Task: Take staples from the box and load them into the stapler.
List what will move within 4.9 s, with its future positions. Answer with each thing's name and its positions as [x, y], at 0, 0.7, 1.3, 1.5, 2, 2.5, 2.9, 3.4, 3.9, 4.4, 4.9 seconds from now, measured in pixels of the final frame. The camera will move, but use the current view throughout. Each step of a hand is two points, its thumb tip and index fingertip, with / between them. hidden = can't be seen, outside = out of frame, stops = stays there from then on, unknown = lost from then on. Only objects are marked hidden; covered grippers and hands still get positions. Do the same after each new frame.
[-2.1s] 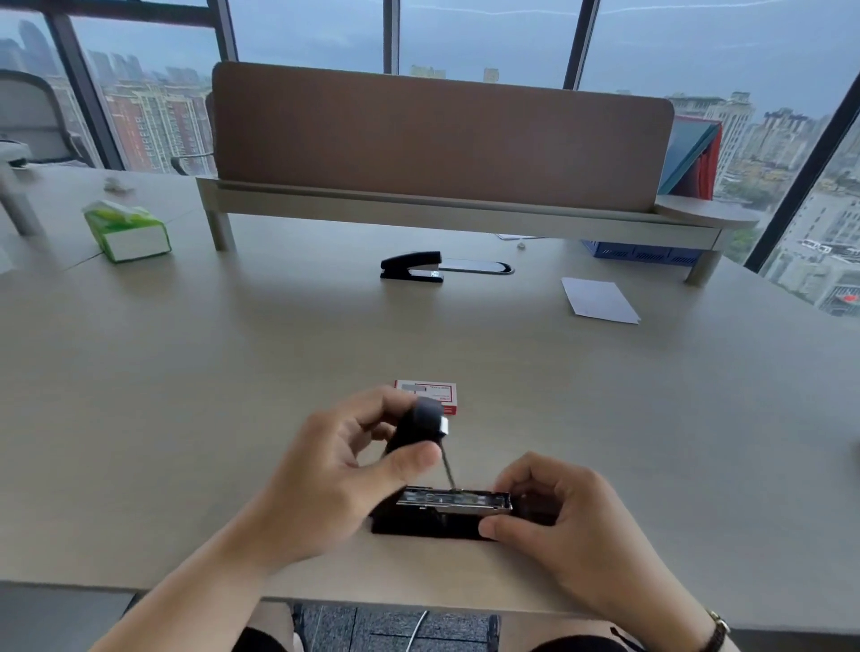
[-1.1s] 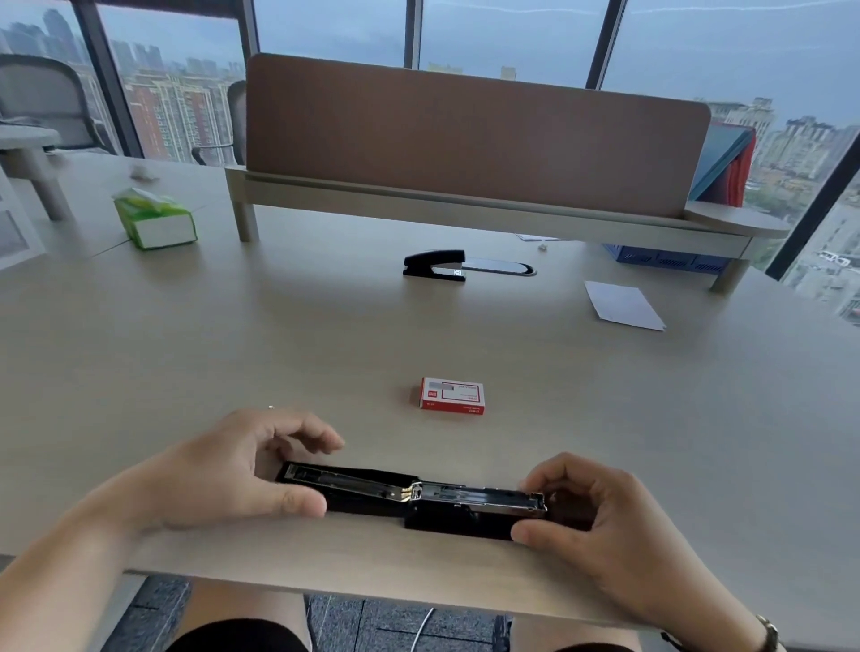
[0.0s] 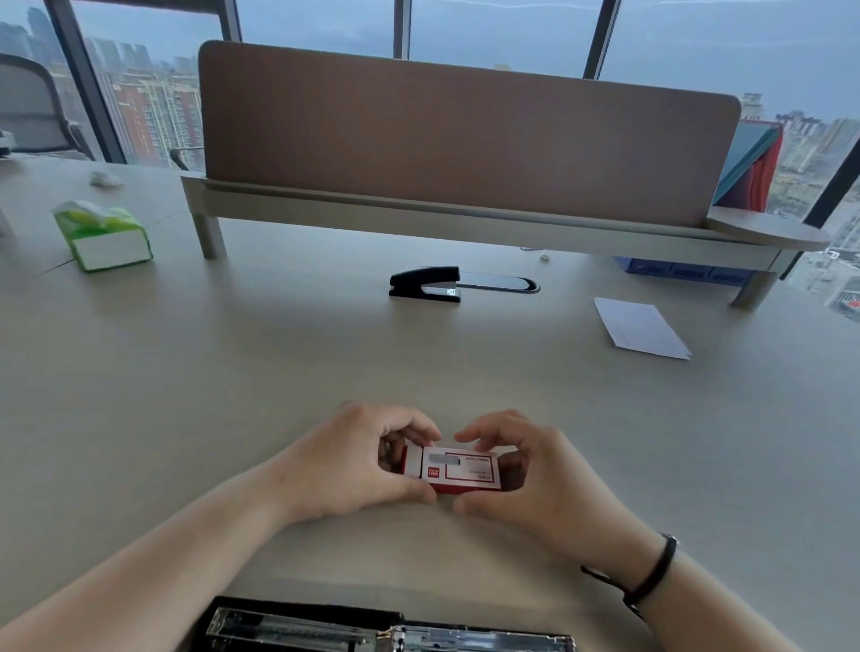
black stapler: [400, 635] [400, 635] [400, 635] [400, 635] [400, 635] [400, 635] [400, 635] [400, 635] [400, 635] [400, 635] outside
red and white staple box: [454, 468] [475, 466] [438, 458] [438, 459] [429, 461] [476, 465] [465, 464] [445, 462] [447, 472] stops
small strip of staples: hidden hidden hidden hidden [413, 450] [499, 420] [495, 425] [459, 422] [438, 436] [509, 602] outside
left hand: [438, 499]/[444, 439] [417, 486]/[415, 443] [409, 485]/[405, 440] [409, 487]/[404, 442] [408, 487]/[404, 445] [409, 483]/[408, 451] [414, 487]/[415, 452] [428, 478]/[418, 440] [436, 457]/[437, 453] [507, 624]/[505, 595] outside/[515, 651]
right hand: [455, 511]/[455, 448] [472, 476]/[472, 450] [417, 458]/[409, 439] [415, 458]/[412, 443] [420, 452]/[418, 456] [504, 410]/[505, 428] [503, 417]/[499, 439] [468, 416]/[466, 434] [444, 441]/[445, 456] [510, 629]/[509, 595] outside

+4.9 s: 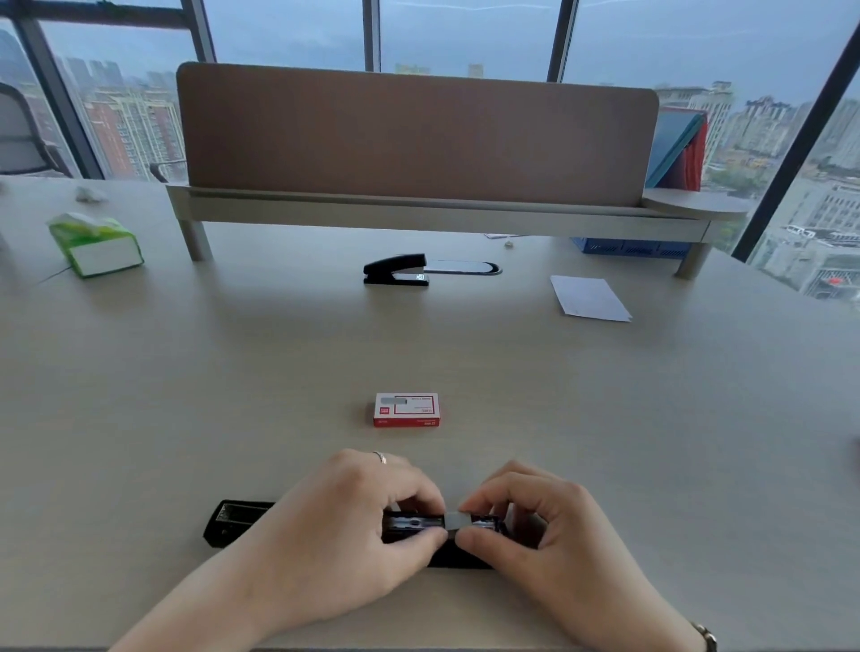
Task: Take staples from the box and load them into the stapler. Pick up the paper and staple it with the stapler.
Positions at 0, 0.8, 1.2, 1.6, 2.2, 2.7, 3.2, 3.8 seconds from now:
black stapler: [419, 534] [420, 536] [440, 547] [402, 531] [417, 536] [440, 514] [442, 522] [430, 532]
left hand: [449, 534]/[449, 516] [448, 538]/[460, 532] [450, 537]/[508, 512] [349, 556]/[357, 512] [381, 520]/[421, 434] [444, 541]/[457, 490] [442, 547]/[444, 509] [469, 444]/[467, 430]
right hand: [463, 542]/[458, 517] [461, 557]/[461, 520] [458, 559]/[459, 521] [455, 555]/[466, 531] [455, 557]/[465, 542] [460, 558]/[468, 517] [458, 553]/[466, 517] [511, 462]/[508, 438]

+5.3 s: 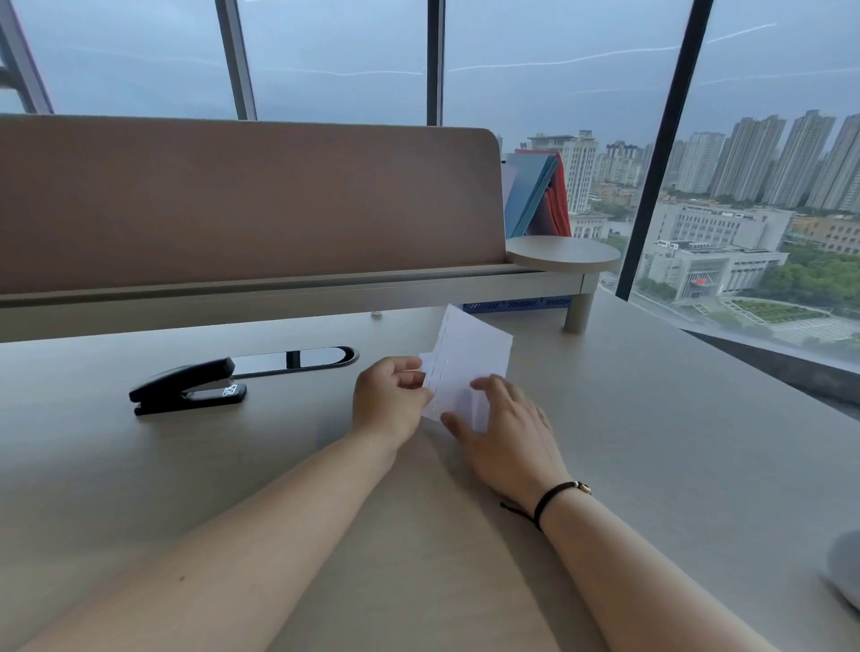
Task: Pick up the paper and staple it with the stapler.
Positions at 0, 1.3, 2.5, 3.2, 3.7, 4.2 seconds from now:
white sheet of paper: [466, 363] outside outside outside outside outside
left hand: [429, 394]/[419, 368] outside outside outside outside outside
right hand: [448, 409]/[471, 378] outside outside outside outside outside

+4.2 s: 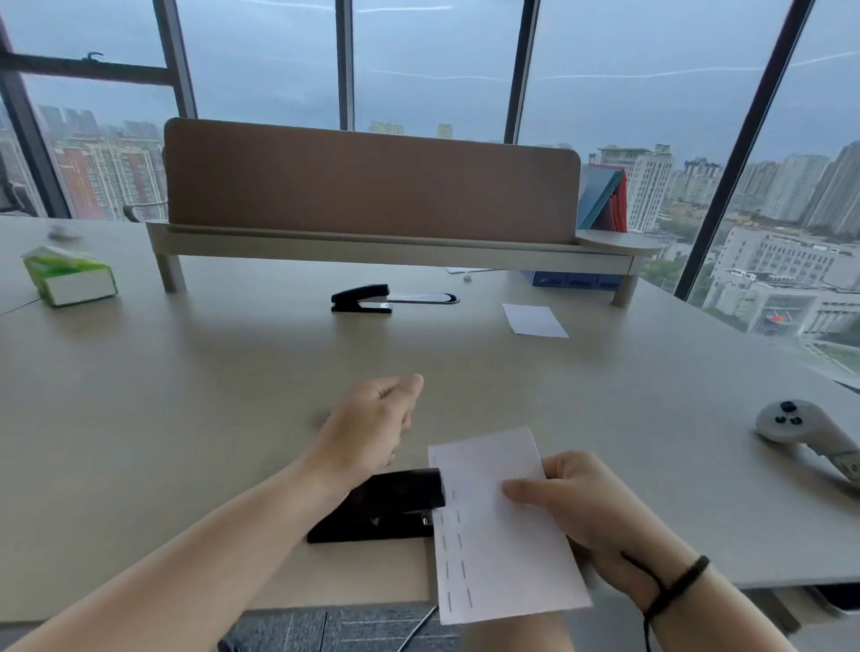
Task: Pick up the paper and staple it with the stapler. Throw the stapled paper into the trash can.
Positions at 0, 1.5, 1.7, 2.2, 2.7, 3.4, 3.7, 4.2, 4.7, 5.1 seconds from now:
white sheet of paper: [503, 527] [446, 386] [463, 388] [739, 495] outside outside outside outside hidden hidden
left hand: [417, 376]/[395, 416] [405, 375]/[408, 393] [425, 375]/[427, 396] [758, 481]/[756, 518] outside outside outside outside [798, 509]/[806, 532] [446, 454]/[439, 452]
right hand: [506, 494]/[504, 509] [460, 388]/[457, 419] [485, 401]/[477, 428] [857, 563]/[797, 580] outside outside outside outside [800, 544]/[792, 533] [432, 489]/[441, 449]

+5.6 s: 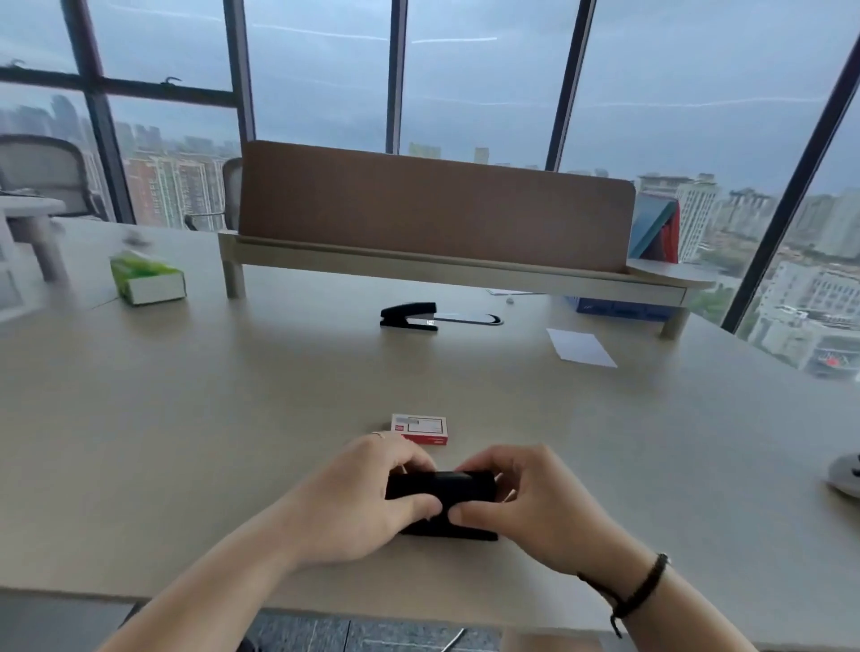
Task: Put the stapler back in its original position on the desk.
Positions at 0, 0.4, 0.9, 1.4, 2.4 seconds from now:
black stapler: [441, 503] [426, 378] [417, 327] [416, 324] [412, 321]
red and white staple box: [419, 429] [419, 429] [419, 429] [419, 429] [464, 351]
left hand: [441, 501]/[441, 476] [420, 371]/[424, 365] [409, 323]/[414, 311] [403, 325]/[407, 306] [402, 349]/[408, 339]
right hand: [453, 518]/[452, 488] [431, 379]/[434, 367] [418, 324]/[423, 314] [421, 326]/[437, 303] [467, 359]/[465, 342]

